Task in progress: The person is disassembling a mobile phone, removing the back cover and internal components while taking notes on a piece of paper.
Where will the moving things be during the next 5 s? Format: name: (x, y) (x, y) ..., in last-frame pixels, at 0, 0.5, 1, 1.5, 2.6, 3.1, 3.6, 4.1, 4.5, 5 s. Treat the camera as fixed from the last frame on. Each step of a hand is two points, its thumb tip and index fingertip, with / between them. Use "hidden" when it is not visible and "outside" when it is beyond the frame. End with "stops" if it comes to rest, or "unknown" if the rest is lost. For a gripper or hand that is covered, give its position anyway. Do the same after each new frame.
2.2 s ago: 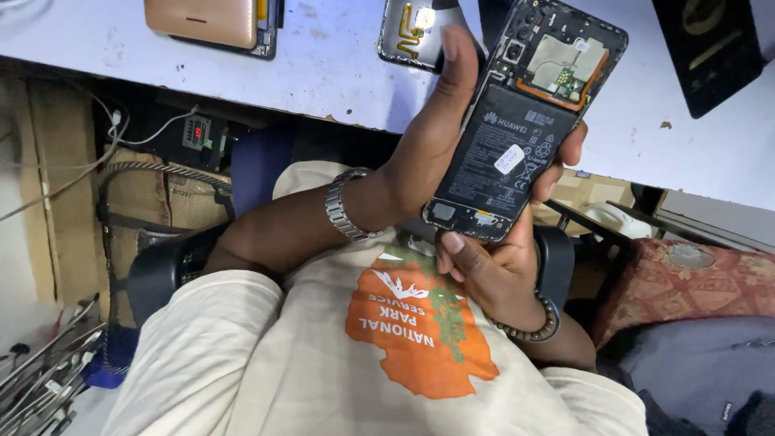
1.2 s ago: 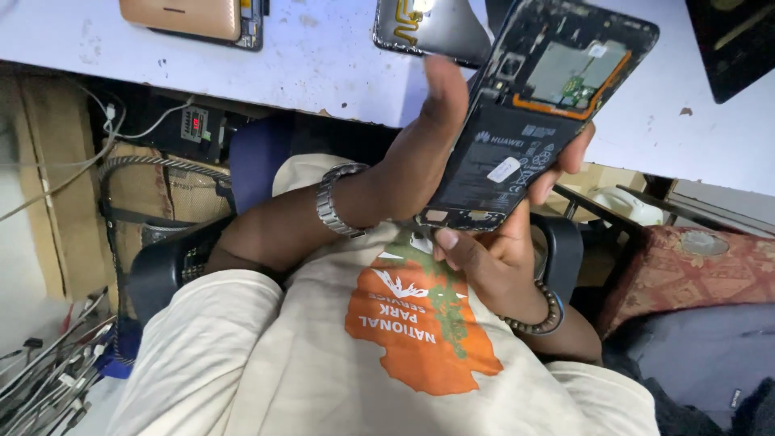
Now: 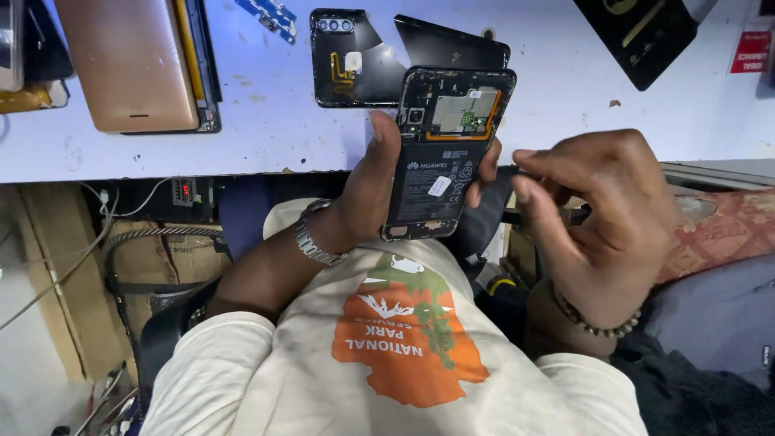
opened black Huawei phone: (444, 153) (436, 146) (437, 142) (395, 110) (464, 173) (465, 166) (457, 145) (441, 146) stops
left hand: (373, 118)/(498, 131) (361, 106)/(490, 141) (370, 99)/(488, 149) (337, 101)/(426, 65) (445, 162)/(431, 75) (416, 120)/(439, 70) (384, 78)/(413, 94) (378, 50)/(430, 81) (380, 44)/(434, 76) (379, 39)/(436, 59)
right hand: (518, 169)/(528, 161) (504, 119)/(516, 133) (491, 125)/(496, 134) (382, 248)/(445, 130) (531, 158)/(421, 171) (521, 145)/(397, 183) (509, 131)/(392, 161) (496, 137)/(382, 158) stops

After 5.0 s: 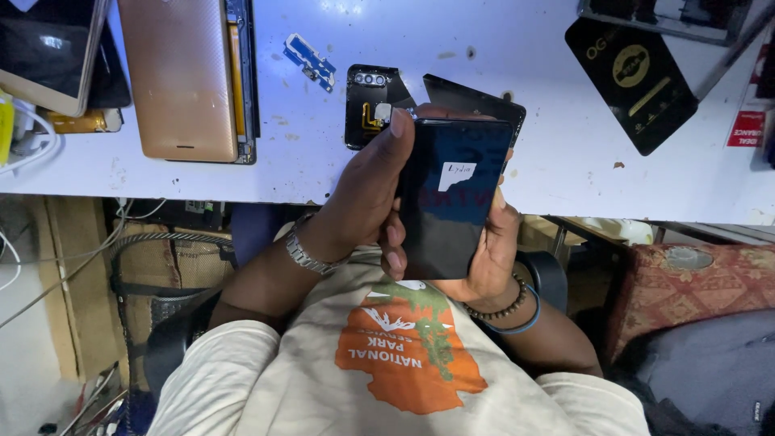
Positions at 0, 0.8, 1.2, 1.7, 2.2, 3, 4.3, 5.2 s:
opened black Huawei phone: (451, 199) (450, 199) (452, 199) (452, 198) (451, 198) (576, 177) (587, 142) (583, 142)
black back cover piece with camera lenses: (374, 101) (374, 101) (374, 101) (374, 101) (374, 101) (374, 101) (398, 104) (401, 98)
plain black back cover piece: (473, 102) (473, 102) (473, 102) (473, 102) (473, 102) (473, 102) (475, 126) (479, 126)
left hand: (404, 114)/(451, 119) (403, 113)/(455, 120) (403, 112)/(454, 122) (404, 112)/(459, 122) (404, 113)/(454, 119) (324, 154)/(406, 108) (439, 220)/(436, 147) (450, 216)/(435, 135)
right hand: (499, 197)/(396, 207) (500, 196)/(397, 208) (500, 198)/(397, 207) (500, 198)/(399, 205) (498, 199)/(397, 204) (628, 213)/(492, 179) (572, 167)/(534, 127) (584, 161)/(513, 151)

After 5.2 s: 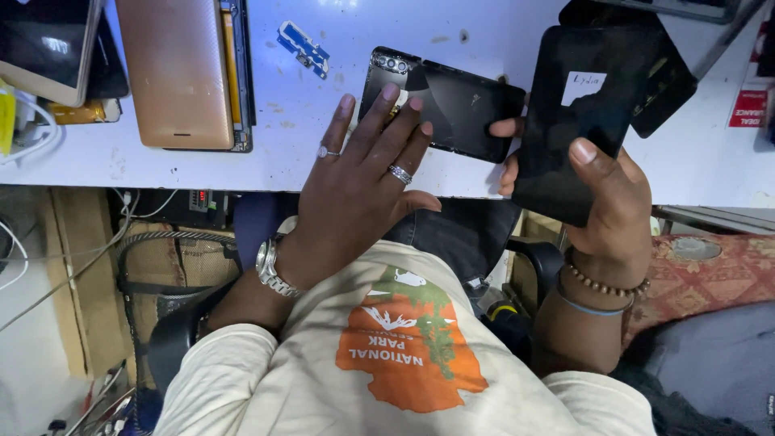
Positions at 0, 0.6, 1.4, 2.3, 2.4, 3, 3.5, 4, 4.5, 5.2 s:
opened black Huawei phone: (576, 126) (481, 131) (438, 105) (488, 145) (489, 146) (484, 143) (478, 134) (473, 137) (461, 161) (462, 161)
plain black back cover piece: (473, 114) (442, 109) stops
left hand: (448, 205)/(431, 124) (407, 184)/(463, 126) (364, 143)/(473, 109) (425, 202)/(469, 141) (430, 201)/(471, 142) (426, 185)/(469, 130) (429, 181)/(463, 131) (406, 174)/(459, 132) (384, 186)/(468, 165) (389, 186)/(474, 166)
right hand: (577, 144)/(508, 138) (466, 238)/(525, 144) (439, 242)/(481, 182) (474, 211)/(477, 181) (475, 214)/(480, 181) (474, 212)/(469, 179) (468, 201)/(468, 167) (469, 218)/(475, 188) (485, 253)/(489, 224) (493, 251)/(484, 223)

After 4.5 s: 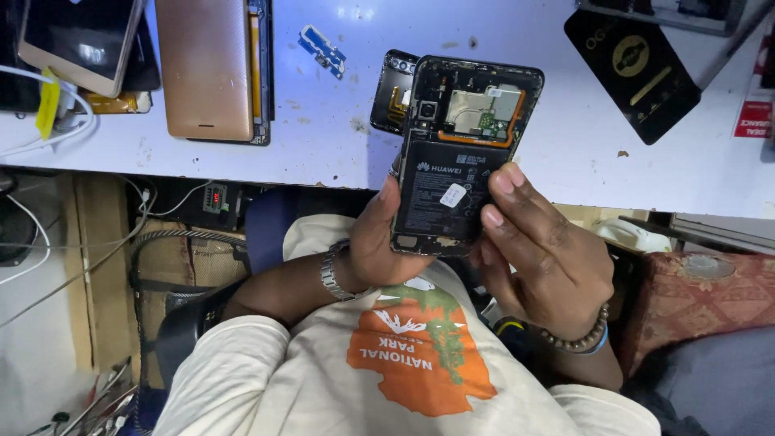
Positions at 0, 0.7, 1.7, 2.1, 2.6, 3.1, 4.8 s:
opened black Huawei phone: (465, 155) (466, 155) (445, 113) (408, 104) (311, 155) (283, 200) (306, 97)
black back cover piece with camera lenses: (395, 93) (395, 93) (395, 93) (395, 93) (395, 93) (382, 80) (411, 88)
left hand: (392, 178)/(473, 162) (397, 178)/(478, 163) (376, 144)/(490, 128) (361, 128)/(426, 76) (281, 183)/(336, 113) (231, 213)/(338, 155) (292, 93)/(343, 46)
right hand: (487, 242)/(491, 212) (493, 239)/(486, 211) (521, 206)/(534, 162) (527, 202)/(508, 182) (653, 11)/outside (380, 110)/(389, 97) unknown

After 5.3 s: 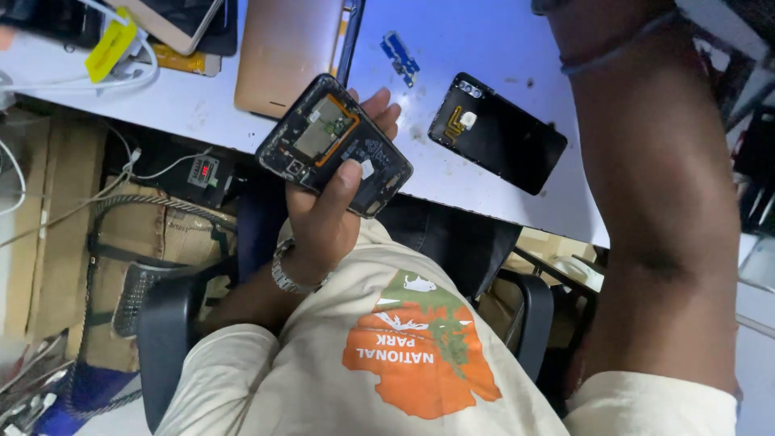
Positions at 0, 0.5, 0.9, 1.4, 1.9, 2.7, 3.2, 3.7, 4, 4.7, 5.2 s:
opened black Huawei phone: (335, 147) (314, 116) (304, 135) (346, 106) (364, 92) (354, 101) stops
green-handled screwdriver: hidden (492, 210) (416, 50) (466, 107) (521, 169) (482, 215) (471, 193) (481, 194) (482, 192) (475, 189) (481, 194)
left hand: (355, 167)/(352, 96) (342, 127)/(321, 73) (330, 146)/(317, 98) (371, 109)/(353, 48) (387, 104)/(376, 46) (375, 103)/(351, 52) (374, 102)/(356, 59) (376, 100)/(356, 58) (375, 101)/(352, 58) stops

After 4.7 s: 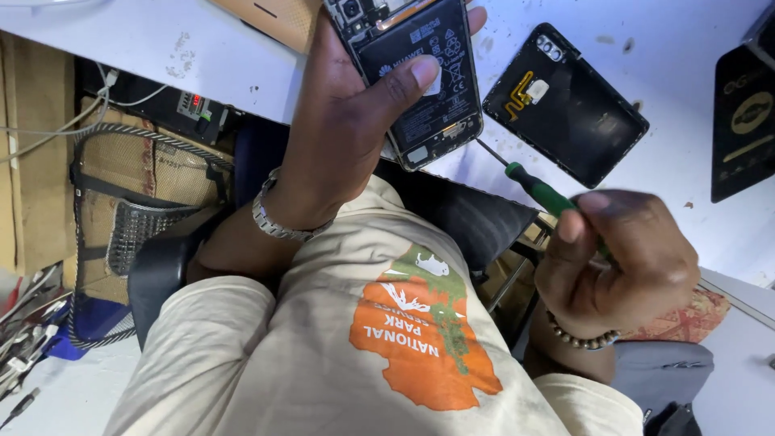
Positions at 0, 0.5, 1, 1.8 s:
right hand: (575, 220)/(612, 214) (587, 213)/(612, 226) (593, 216)/(623, 232) (563, 196)/(565, 210)

